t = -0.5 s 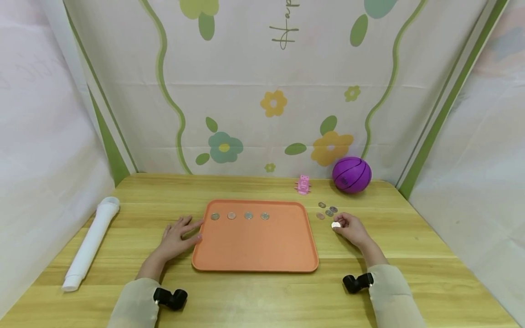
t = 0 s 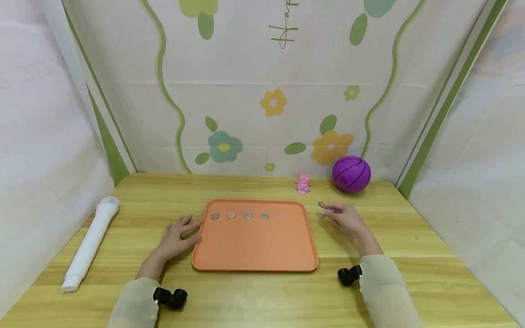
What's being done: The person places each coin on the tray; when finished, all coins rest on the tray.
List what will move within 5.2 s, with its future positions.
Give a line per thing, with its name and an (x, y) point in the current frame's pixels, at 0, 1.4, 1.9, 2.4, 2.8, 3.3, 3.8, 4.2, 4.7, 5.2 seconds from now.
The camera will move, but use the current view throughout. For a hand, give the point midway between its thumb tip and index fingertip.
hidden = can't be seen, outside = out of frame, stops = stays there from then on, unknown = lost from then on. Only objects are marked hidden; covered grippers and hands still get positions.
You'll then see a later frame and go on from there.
silver coin: (326, 212) (284, 216) stops
right hand: (325, 211) (285, 214) (284, 217) (297, 208) (315, 204) (338, 210) (340, 216) stops

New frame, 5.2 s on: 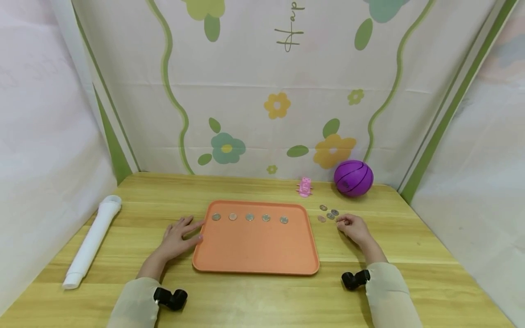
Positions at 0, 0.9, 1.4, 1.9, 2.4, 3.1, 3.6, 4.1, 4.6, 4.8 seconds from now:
silver coin: (340, 224) (309, 201) (265, 207) (225, 227) (213, 239) (209, 241) stops
right hand: (340, 223) (312, 201) (266, 207) (225, 224) (211, 236) (209, 241) (219, 228) (267, 209) (304, 203) (317, 204)

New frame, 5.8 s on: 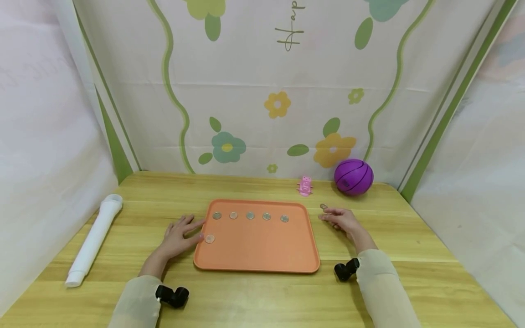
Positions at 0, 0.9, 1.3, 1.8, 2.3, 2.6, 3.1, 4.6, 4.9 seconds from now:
silver coin: (322, 218) (322, 219) (323, 220) (322, 218) (293, 207) (270, 208) (240, 223) (229, 236) (229, 236)
right hand: (325, 214) (323, 219) (325, 222) (322, 218) (295, 207) (271, 207) (239, 221) (233, 229) (246, 216)

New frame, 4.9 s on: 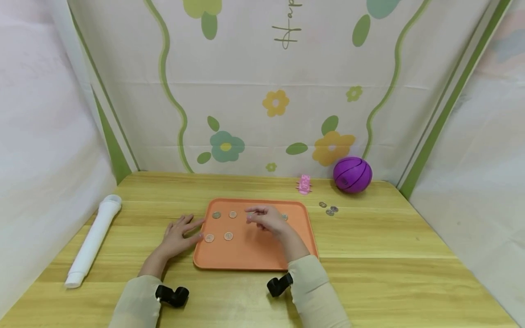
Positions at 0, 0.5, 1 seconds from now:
right hand: (245, 215) (279, 199) (319, 200)

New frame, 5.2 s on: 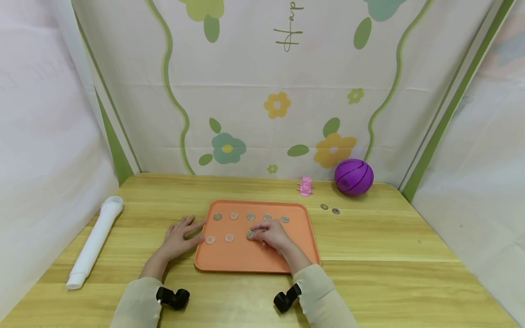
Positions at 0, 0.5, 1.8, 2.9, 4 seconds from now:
right hand: (251, 234) (249, 236) (265, 216) (338, 199) (338, 211)

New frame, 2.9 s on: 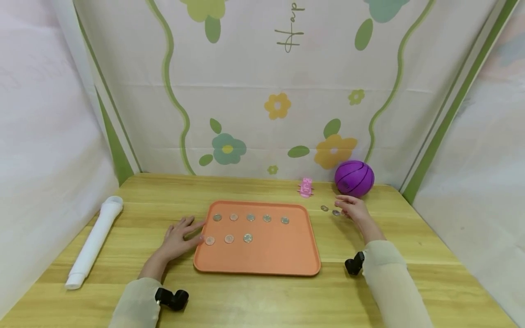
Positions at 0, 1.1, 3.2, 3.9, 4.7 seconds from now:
silver coin: (336, 212) (336, 213) (309, 212) (271, 227) (266, 238)
right hand: (338, 200) (338, 212) (312, 213) (271, 227) (266, 237)

